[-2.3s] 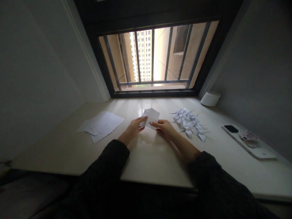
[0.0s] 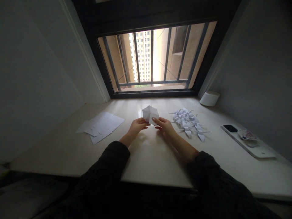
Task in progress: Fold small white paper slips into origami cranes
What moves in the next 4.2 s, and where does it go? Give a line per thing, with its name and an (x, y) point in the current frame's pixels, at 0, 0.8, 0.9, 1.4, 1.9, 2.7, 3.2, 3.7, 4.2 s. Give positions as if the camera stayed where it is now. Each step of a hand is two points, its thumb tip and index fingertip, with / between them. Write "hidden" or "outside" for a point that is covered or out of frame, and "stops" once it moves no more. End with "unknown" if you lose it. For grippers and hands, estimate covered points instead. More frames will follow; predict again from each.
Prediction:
small folded white paper slip: (151, 114) (155, 115) (155, 115) (155, 119) (150, 118) (149, 121) (148, 120) (151, 119) (153, 121)
left hand: (151, 123)/(150, 121) (148, 122)/(149, 119) (145, 117)/(145, 113) (150, 120)/(150, 117) (146, 117)/(146, 116) (147, 118)/(147, 115) (145, 116)/(146, 114) (147, 117)/(147, 116) (151, 120)/(151, 118)
right hand: (153, 119)/(154, 121) (153, 119)/(153, 118) (153, 119)/(153, 118) (150, 124)/(150, 122) (151, 121)/(153, 121) (148, 125)/(148, 116) (150, 122)/(149, 121) (156, 117)/(155, 115) (156, 117)/(156, 115)

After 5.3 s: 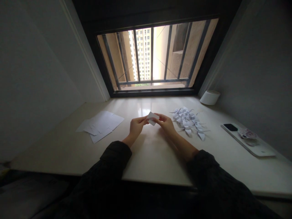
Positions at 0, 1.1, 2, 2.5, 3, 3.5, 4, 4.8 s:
left hand: (150, 119)/(149, 116) (150, 120)/(150, 116) (151, 121)/(151, 117) (152, 122)/(152, 121) stops
right hand: (153, 118)/(153, 114) (153, 118)/(155, 123) (152, 120)/(152, 121) (152, 121)/(153, 123) (153, 121)/(155, 124) (155, 117)/(155, 121) (154, 117)/(156, 122) (152, 120)/(153, 123)

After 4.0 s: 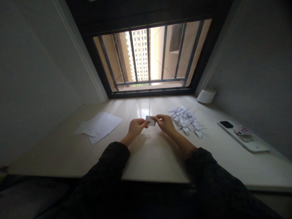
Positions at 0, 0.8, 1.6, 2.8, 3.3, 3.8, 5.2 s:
small folded white paper slip: (151, 120) (148, 115) (147, 116) (148, 114) (150, 115) (149, 115) (148, 122)
left hand: (150, 122)/(149, 123) (150, 120)/(149, 122) (150, 120)/(149, 122) (148, 119)/(148, 122) (136, 112)/(136, 112) (146, 117)/(146, 118) (144, 118)/(145, 120)
right hand: (152, 117)/(154, 122) (149, 120)/(151, 123) (153, 116)/(151, 121) (149, 121)/(149, 123) stops

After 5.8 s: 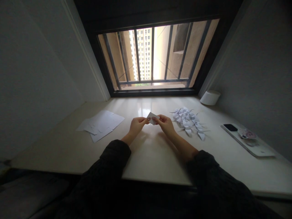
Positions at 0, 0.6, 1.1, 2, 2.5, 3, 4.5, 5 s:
small folded white paper slip: (153, 118) (149, 117) (150, 114) (151, 115) (150, 116) (150, 115) (149, 113) (149, 113)
left hand: (150, 118)/(150, 121) (145, 113)/(147, 116) (147, 117)/(150, 112) (148, 117)/(150, 113) (148, 117)/(148, 114) (149, 120)/(149, 114) (148, 117)/(147, 114) (149, 117)/(147, 115)
right hand: (154, 118)/(154, 120) (151, 123)/(150, 117) (154, 120)/(153, 114) (153, 121)/(152, 115) (152, 123)/(152, 116) (153, 122)/(152, 116) (154, 119)/(154, 116) (154, 119)/(154, 114)

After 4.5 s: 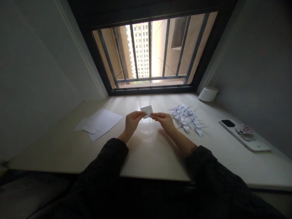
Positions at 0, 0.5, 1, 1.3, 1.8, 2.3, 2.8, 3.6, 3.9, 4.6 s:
right hand: (151, 117)/(151, 114) (151, 116)/(152, 112) (152, 116)/(153, 113) (151, 116)/(152, 113) (153, 115)/(155, 115) (152, 116)/(155, 117) (152, 117)/(155, 111) (152, 116)/(151, 113) (153, 117)/(151, 112) (148, 122)/(146, 117)

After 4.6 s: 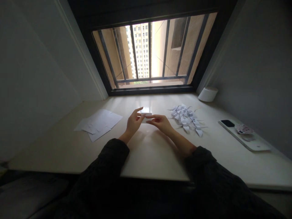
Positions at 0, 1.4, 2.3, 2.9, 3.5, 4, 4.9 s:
left hand: (146, 116)/(143, 108) (146, 116)/(146, 111) (149, 117)/(149, 113) (147, 116)/(147, 113) (147, 117)/(146, 113) (148, 116)/(146, 113) (145, 115)/(144, 111)
right hand: (148, 123)/(146, 117) (150, 119)/(148, 112) (152, 114)/(151, 114) (152, 116)/(151, 115) stops

